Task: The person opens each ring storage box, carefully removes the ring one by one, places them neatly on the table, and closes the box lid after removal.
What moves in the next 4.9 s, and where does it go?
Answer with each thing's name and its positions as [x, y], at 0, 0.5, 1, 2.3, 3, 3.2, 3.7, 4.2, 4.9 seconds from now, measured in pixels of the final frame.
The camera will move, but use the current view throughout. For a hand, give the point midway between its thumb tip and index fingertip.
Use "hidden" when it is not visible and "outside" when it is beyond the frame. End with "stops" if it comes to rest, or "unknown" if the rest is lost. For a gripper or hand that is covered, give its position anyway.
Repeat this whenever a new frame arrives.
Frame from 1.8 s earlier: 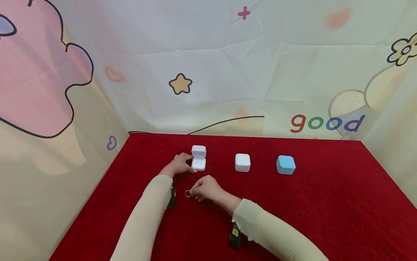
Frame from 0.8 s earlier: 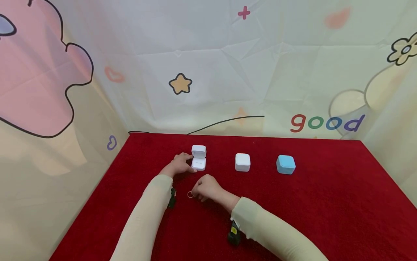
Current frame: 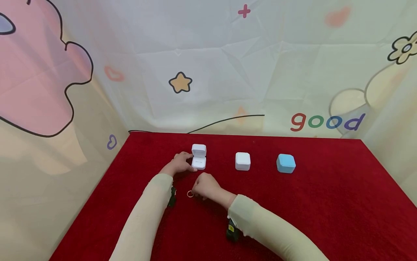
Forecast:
right hand: [198, 189] [198, 189] [198, 189] [197, 187] [202, 175] [203, 174] [206, 168] [207, 160] [211, 148]

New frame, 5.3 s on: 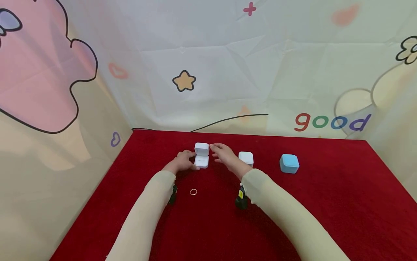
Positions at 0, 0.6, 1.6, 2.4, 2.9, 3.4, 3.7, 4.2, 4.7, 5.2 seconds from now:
right hand: [213, 144] [211, 143] [208, 144] [207, 146] [208, 146] [208, 148] [208, 148] [208, 149] stops

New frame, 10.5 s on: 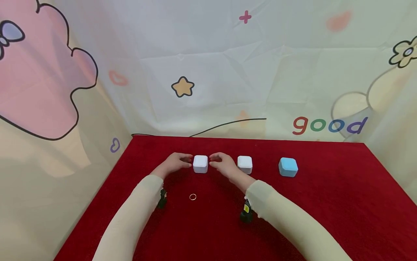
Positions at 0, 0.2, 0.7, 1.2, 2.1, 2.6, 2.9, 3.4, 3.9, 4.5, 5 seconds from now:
left hand: [195, 158] [194, 157] [192, 154] [192, 154] [203, 154] [217, 157] [227, 157] [234, 157] [236, 158] [238, 160] [240, 162]
right hand: [213, 158] [215, 158] [222, 161] [229, 163] [245, 163] [250, 160] [252, 157] [255, 156] [256, 153] [254, 154] [251, 157]

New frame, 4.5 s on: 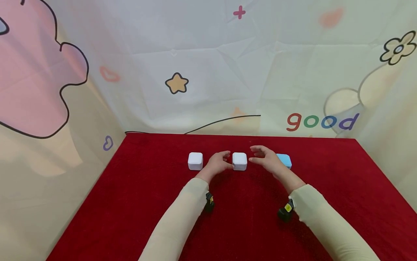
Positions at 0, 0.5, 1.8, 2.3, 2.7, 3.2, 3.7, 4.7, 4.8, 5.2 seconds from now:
right hand: [249, 151] [245, 154] [240, 156] stops

